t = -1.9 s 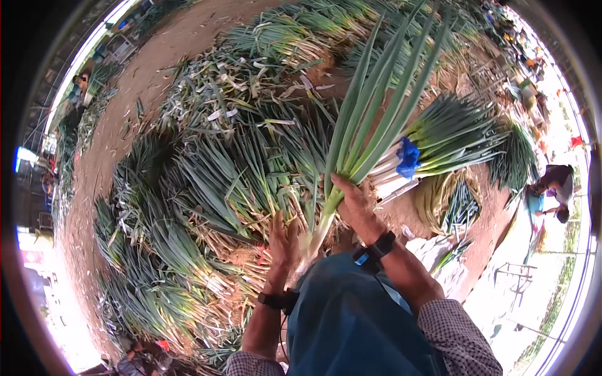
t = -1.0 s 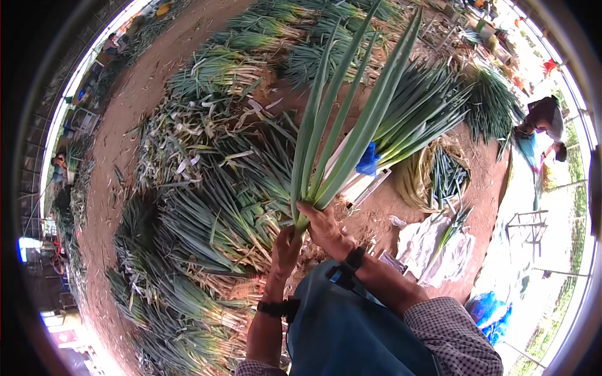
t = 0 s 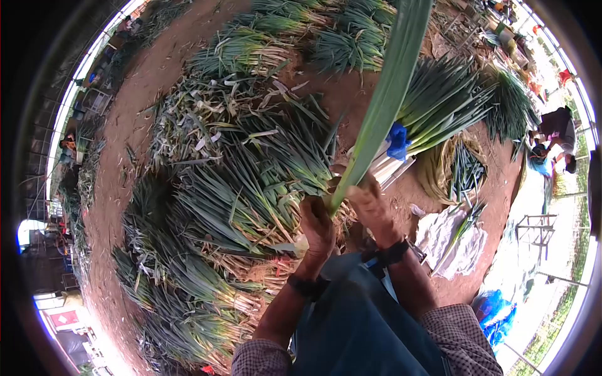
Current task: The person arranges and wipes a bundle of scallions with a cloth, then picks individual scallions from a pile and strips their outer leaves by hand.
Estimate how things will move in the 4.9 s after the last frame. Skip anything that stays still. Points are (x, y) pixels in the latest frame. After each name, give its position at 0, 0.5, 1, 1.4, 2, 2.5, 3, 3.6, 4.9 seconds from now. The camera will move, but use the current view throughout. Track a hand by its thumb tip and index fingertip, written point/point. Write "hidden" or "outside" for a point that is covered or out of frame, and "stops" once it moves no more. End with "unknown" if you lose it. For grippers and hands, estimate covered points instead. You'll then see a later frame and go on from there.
large scallion: (350, 179) (375, 169) (397, 151) (430, 175) (453, 188) (485, 190) (501, 210) (490, 206) (472, 202)
scallion outer leaf: hidden (304, 225) (340, 246) (357, 251) (339, 257) (353, 254) (328, 272) (116, 139) hidden
left hand: (317, 202)/(316, 198) (281, 232)/(283, 227) (342, 229)/(339, 223) (356, 242)/(358, 236) (327, 253)/(325, 233) (344, 252)/(359, 233) (298, 288)/(299, 282) (343, 209)/(335, 180) (363, 219)/(361, 204)
right hand: (351, 186)/(344, 164) (375, 158)/(369, 153) (406, 152)/(396, 144) (424, 163)/(420, 173) (454, 172)/(448, 177) (484, 175)/(476, 183) (505, 197)/(496, 204) (501, 197)/(497, 191) (478, 187)/(474, 191)

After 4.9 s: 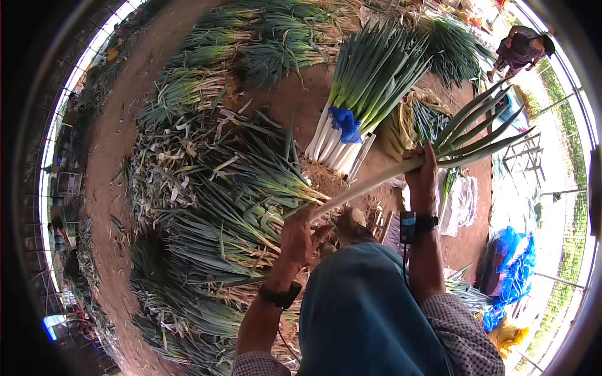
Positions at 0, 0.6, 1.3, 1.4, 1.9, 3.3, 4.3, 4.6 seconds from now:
large scallion: (425, 160) (425, 163) (404, 162) (408, 153) (402, 157) (407, 159) (423, 160) (413, 142)
left hand: (317, 218)/(310, 204) (326, 217)/(324, 214) (325, 221)/(320, 210) (329, 224)/(328, 218) (325, 219)/(326, 221) (356, 221)/(352, 213) (253, 225)/(246, 224) (315, 230)/(307, 214)
right hand: (429, 142)/(426, 147) (426, 146)/(424, 151) (401, 151)/(399, 144) (411, 146)/(403, 138) (401, 148)/(399, 145) (409, 156)/(406, 147) (422, 158)/(418, 150) (423, 136)/(421, 130)

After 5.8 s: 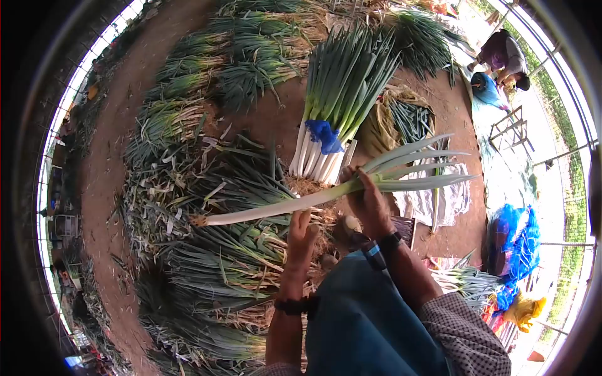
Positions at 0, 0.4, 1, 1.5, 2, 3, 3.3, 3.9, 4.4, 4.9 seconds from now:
large scallion: (356, 185) (238, 205) (332, 197) (397, 178) (405, 100) (347, 69) (326, 94) (319, 105) (317, 108) (318, 112)
blue cloth: (324, 136) (324, 136) (324, 136) (324, 136) (324, 136) (313, 193) (326, 193) (316, 169) (318, 166) (320, 176)
left hand: (303, 220)/(294, 209) (194, 195)/(206, 186) (190, 239)/(193, 235) (282, 220)/(287, 220) (303, 174)/(305, 175) (313, 193)/(306, 190) (320, 191)/(316, 195) (306, 161)/(292, 157) (311, 160)/(304, 158) (306, 170)/(302, 170)
right hand: (360, 174)/(353, 171) (320, 223)/(317, 214) (334, 200)/(329, 194) (408, 181)/(399, 176) (413, 97)/(406, 91) (356, 60)/(341, 58) (334, 87)/(320, 86) (326, 106)/(313, 102) (323, 107)/(314, 105) (322, 111)/(317, 110)

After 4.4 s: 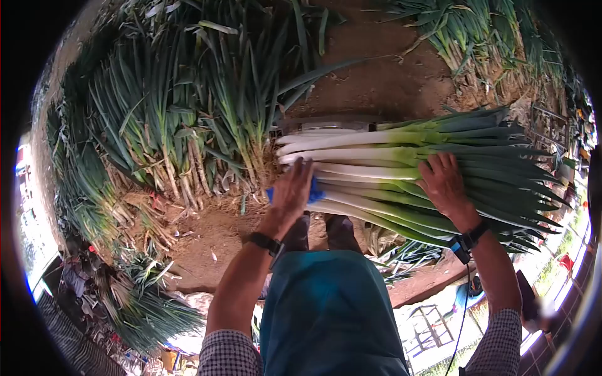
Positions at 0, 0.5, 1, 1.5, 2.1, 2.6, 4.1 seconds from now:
large scallion: (419, 173) (409, 175) (395, 169) (401, 171) hidden hidden hidden
blue cloth: (309, 192) (294, 200) (296, 204) (300, 204) (299, 201) (298, 202) (349, 176)
left hand: (311, 181)/(312, 166) (292, 178)/(288, 168) (293, 185)/(288, 172) (310, 186)/(292, 152) (309, 180)/(291, 142) (310, 179)/(291, 141) (379, 160)/(373, 155)
right hand: (421, 184)/(425, 168) (413, 184)/(415, 175) (405, 180)/(402, 170) (401, 176)/(403, 160) (440, 153)/(443, 139) (419, 167)/(422, 156) (422, 179)/(429, 149)

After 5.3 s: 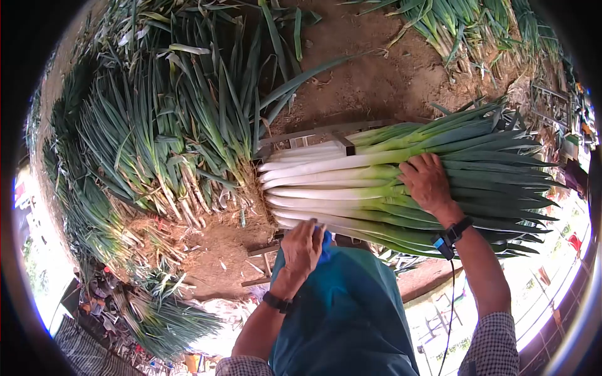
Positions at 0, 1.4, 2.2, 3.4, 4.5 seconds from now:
blue cloth: (325, 244) (307, 177) (258, 180) (262, 245) (270, 255)
left hand: (321, 227)/(316, 221) (351, 166)/(350, 158) (281, 153)/(280, 146) (252, 212)/(254, 217) (266, 220)/(272, 224)
right hand: (402, 178)/(405, 169) (400, 176)/(405, 152) (401, 176)/(405, 153) (400, 172)/(403, 149) (361, 202)/(371, 181)

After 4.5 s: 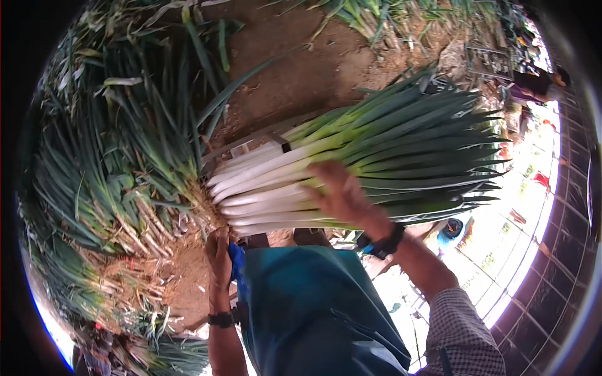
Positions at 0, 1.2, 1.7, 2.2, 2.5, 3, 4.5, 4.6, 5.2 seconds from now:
blue cloth: (237, 263) (305, 266) (272, 227) (293, 225) (297, 236) (294, 228) (300, 231) stops
left hand: (223, 231)/(231, 234) (299, 258)/(293, 252) (294, 190)/(278, 190) (277, 205)/(272, 214) (276, 221)/(279, 230) (271, 218)/(278, 228) (276, 224)/(284, 226) stops
right hand: (303, 193)/(308, 172) (330, 159)/(329, 155) (327, 163)/(332, 159) (327, 180)/(319, 160) (327, 181)/(320, 161) (325, 205)/(323, 204) (347, 229)/(334, 221) (356, 233)/(336, 222) (339, 223)/(342, 222)

